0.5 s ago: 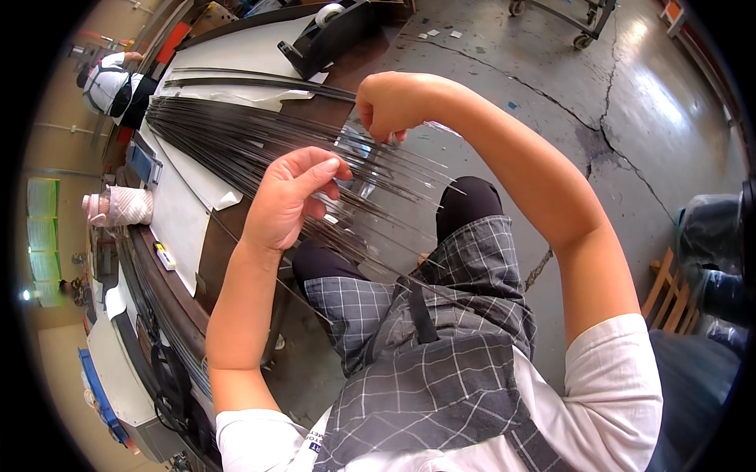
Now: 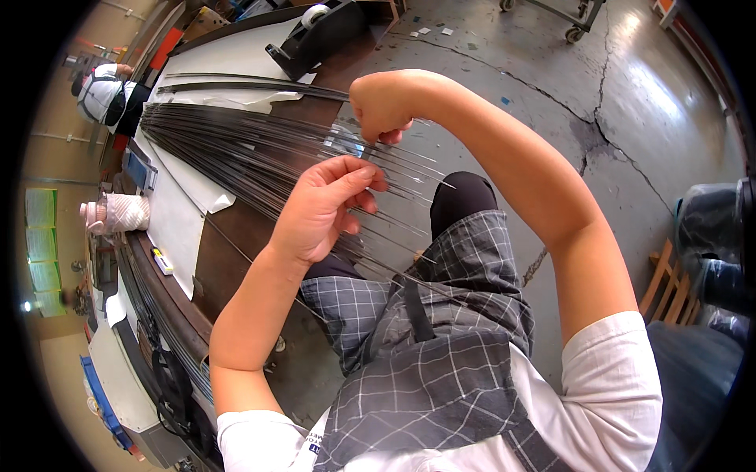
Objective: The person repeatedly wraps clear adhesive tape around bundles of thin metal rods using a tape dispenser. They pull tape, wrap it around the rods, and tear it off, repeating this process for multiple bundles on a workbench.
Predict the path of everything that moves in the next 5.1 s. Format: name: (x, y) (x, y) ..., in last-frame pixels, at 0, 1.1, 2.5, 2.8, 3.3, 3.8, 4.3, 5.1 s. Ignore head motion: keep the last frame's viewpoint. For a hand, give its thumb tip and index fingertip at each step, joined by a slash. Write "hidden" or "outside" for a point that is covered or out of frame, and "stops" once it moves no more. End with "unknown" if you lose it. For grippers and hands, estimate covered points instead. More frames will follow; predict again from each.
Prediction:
small bundle of thin metal rods: (301, 129) (305, 129) (300, 130) (300, 130) (298, 129) (286, 125) (271, 117) (288, 92)
piece of clear tape: (378, 169) (392, 156) (369, 151) hidden hidden hidden hidden hidden
left hand: (368, 167)/(376, 172) (389, 157)/(394, 161) (358, 148)/(387, 175) (380, 169)/(387, 174) (379, 165)/(387, 170) (381, 162)/(389, 165) (385, 144)/(394, 147) (278, 63)/(286, 69)
right hand: (378, 139)/(390, 137) (354, 141)/(370, 140) (348, 147)/(363, 144) (347, 144)/(359, 145) (339, 150)/(353, 149) (342, 148)/(344, 153) (340, 138)/(349, 140) (343, 117)/(361, 96)

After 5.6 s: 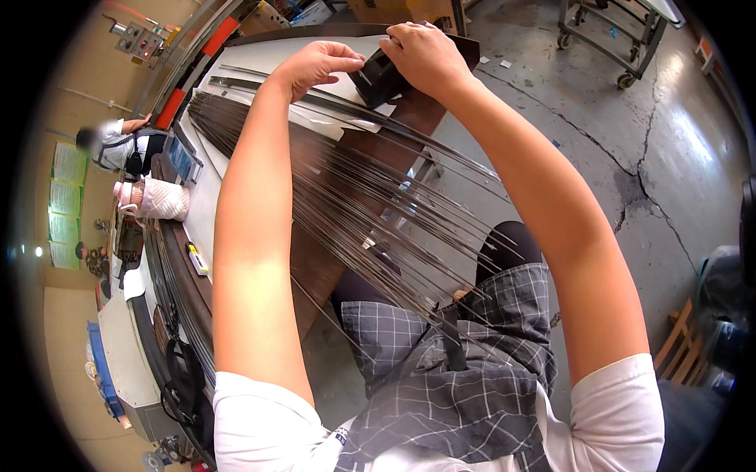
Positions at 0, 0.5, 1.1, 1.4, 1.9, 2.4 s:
small bundle of thin metal rods: hidden hidden hidden hidden (356, 154) (358, 169)
piece of clear tape: hidden (351, 72) (335, 77) (372, 139) (413, 200) (426, 204)
left hand: (359, 63)/(356, 66) (347, 74)/(343, 75) (335, 81)/(330, 84) (353, 135)/(360, 134) (403, 198)/(404, 196) (422, 210)/(424, 208)
right hand: (385, 45)/(395, 43) (386, 45)/(397, 39) (380, 56)/(389, 37) (412, 165)/(414, 164) (416, 166)/(418, 167) (397, 188)/(407, 188)

